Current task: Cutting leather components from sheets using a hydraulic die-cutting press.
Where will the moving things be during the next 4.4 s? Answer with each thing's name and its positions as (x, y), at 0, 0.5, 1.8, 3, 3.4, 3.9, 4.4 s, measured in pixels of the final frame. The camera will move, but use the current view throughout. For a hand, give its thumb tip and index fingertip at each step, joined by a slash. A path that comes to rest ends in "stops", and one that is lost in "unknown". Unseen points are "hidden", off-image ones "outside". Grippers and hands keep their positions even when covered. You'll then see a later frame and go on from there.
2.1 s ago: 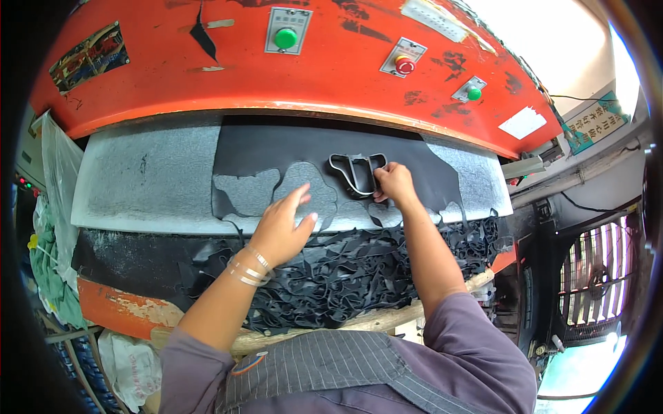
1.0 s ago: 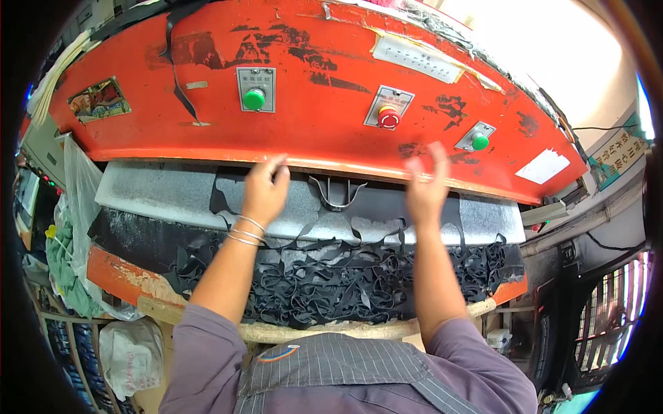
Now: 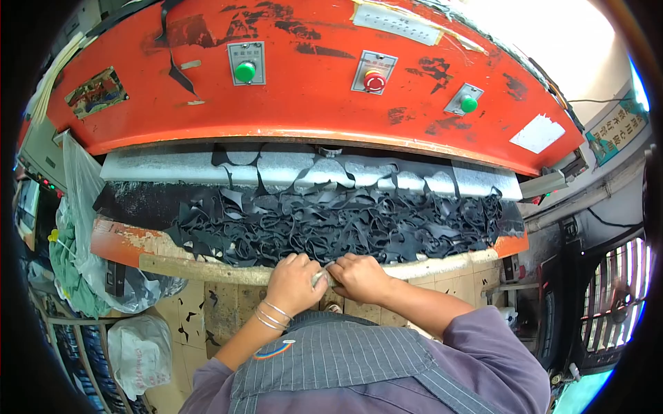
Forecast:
metal cutting die: (329, 151) (328, 150) (376, 158) hidden (374, 150) (360, 156) (409, 147)
sliding press table with white cutting board and wooden handle: (309, 202) (316, 197) (316, 197) (331, 202) (338, 200) (355, 197) (355, 197)
left hand: (323, 277)/(316, 273) (328, 184)/(323, 170) (342, 176)/(340, 150) (336, 258)/(330, 258) (340, 271)/(337, 268) (376, 190)/(371, 169) (381, 182)/(371, 164)
right hand: (338, 286)/(336, 271) (317, 143)/(311, 142) (395, 178)/(397, 154) (359, 284)/(359, 259) (363, 278)/(361, 267) (348, 148)/(347, 150) (419, 145)/(420, 152)

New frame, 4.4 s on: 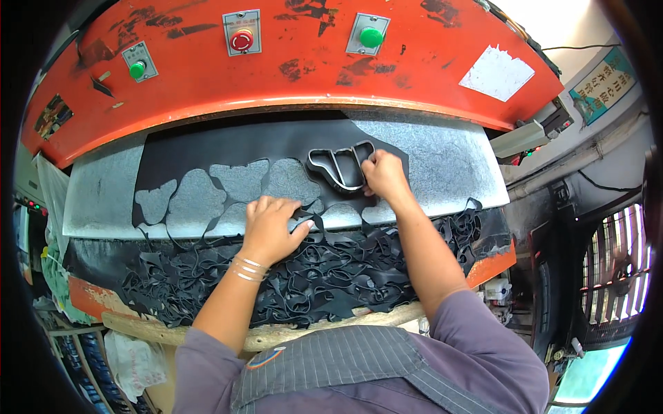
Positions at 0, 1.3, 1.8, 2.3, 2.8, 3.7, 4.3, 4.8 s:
metal cutting die: (343, 168) (339, 184) (339, 184) (339, 184) (326, 173) (382, 169) (384, 180) (380, 181)
sliding press table with white cutting board and wooden handle: (290, 238) (290, 238) (290, 238) (304, 230) (330, 236) (330, 236) (330, 236) (318, 238)
left hand: (303, 226)/(290, 202) (171, 153)/(172, 143) (228, 269)/(227, 273) (308, 319)/(300, 319) (316, 230)/(308, 220) (360, 207)/(351, 184) (361, 210)/(356, 197) (357, 211)/(353, 197)
right hand: (360, 160)/(364, 167) (362, 174)/(394, 132) (333, 285)/(347, 268) (320, 319)/(319, 312) (313, 200)/(325, 154) (393, 197)/(398, 154) (398, 206)/(402, 166) (393, 204)/(394, 165)

